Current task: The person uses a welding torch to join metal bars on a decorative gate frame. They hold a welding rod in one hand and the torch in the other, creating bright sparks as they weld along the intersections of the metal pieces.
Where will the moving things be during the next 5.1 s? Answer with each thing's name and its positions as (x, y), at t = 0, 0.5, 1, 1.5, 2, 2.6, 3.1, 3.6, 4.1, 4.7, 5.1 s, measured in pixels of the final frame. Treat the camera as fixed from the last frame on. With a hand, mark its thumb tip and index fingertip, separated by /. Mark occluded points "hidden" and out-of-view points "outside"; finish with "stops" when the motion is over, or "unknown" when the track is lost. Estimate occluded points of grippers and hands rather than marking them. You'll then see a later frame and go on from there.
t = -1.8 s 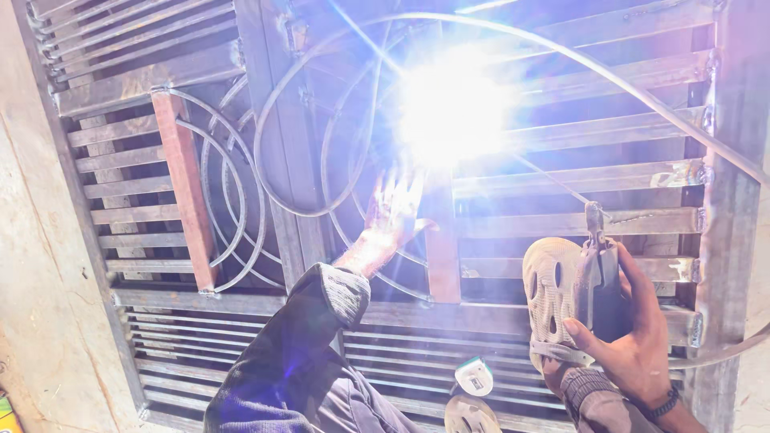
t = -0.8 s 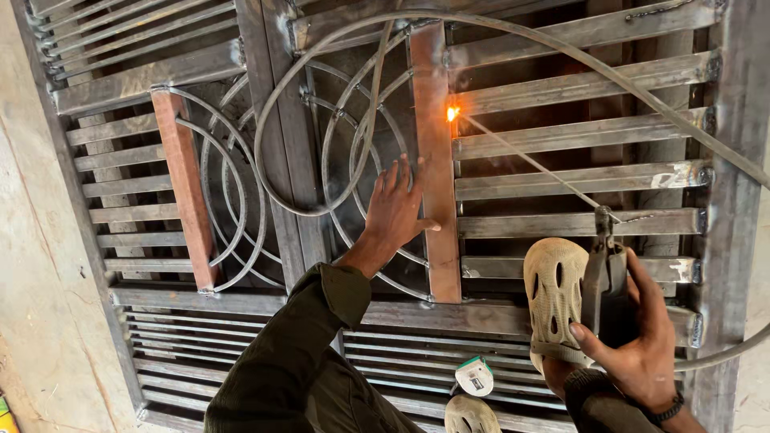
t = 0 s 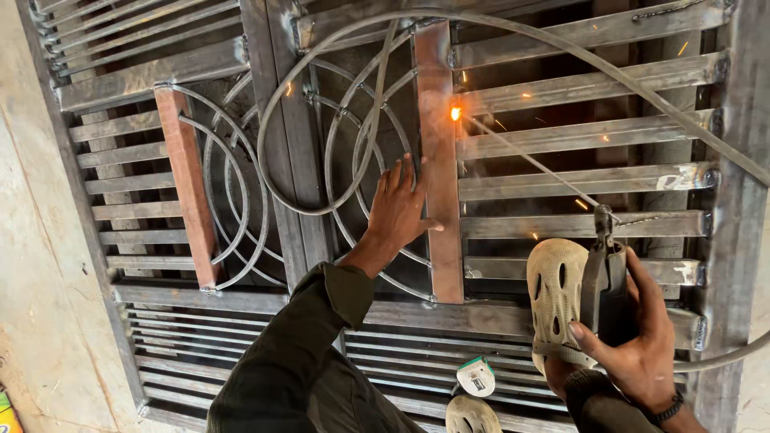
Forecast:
right hand: (571, 327)/(632, 253) (564, 323)/(622, 248) (568, 325)/(626, 252) (567, 325)/(626, 251) (567, 327)/(623, 253) (567, 328)/(628, 254) (560, 326)/(615, 251) (564, 324)/(620, 250) (566, 324)/(627, 251) (570, 324)/(630, 249) (567, 324)/(624, 250)

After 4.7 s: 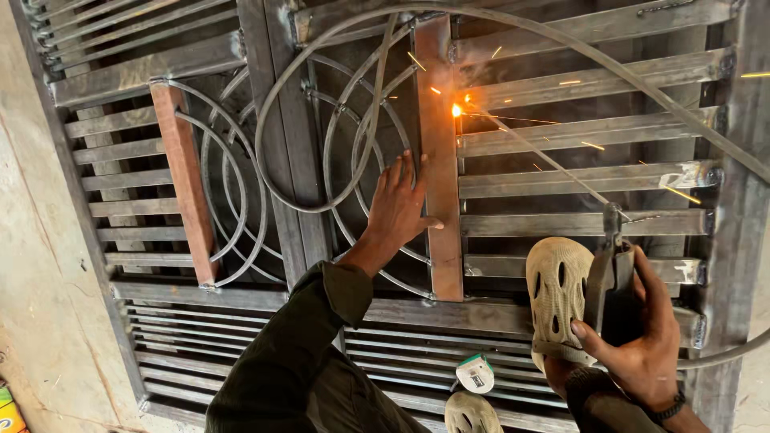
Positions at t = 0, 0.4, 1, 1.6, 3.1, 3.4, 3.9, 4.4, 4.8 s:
black welding electrode holder with rod: (610, 286) (602, 288) (616, 287) (613, 304) (611, 300) (608, 300) (617, 299) (608, 300) (615, 300)
right hand: (573, 326)/(635, 251) (570, 326)/(628, 251) (579, 327)/(646, 253) (577, 345)/(639, 267) (581, 340)/(640, 263) (578, 341)/(632, 261) (584, 339)/(643, 261) (578, 340)/(634, 263) (583, 340)/(642, 262)

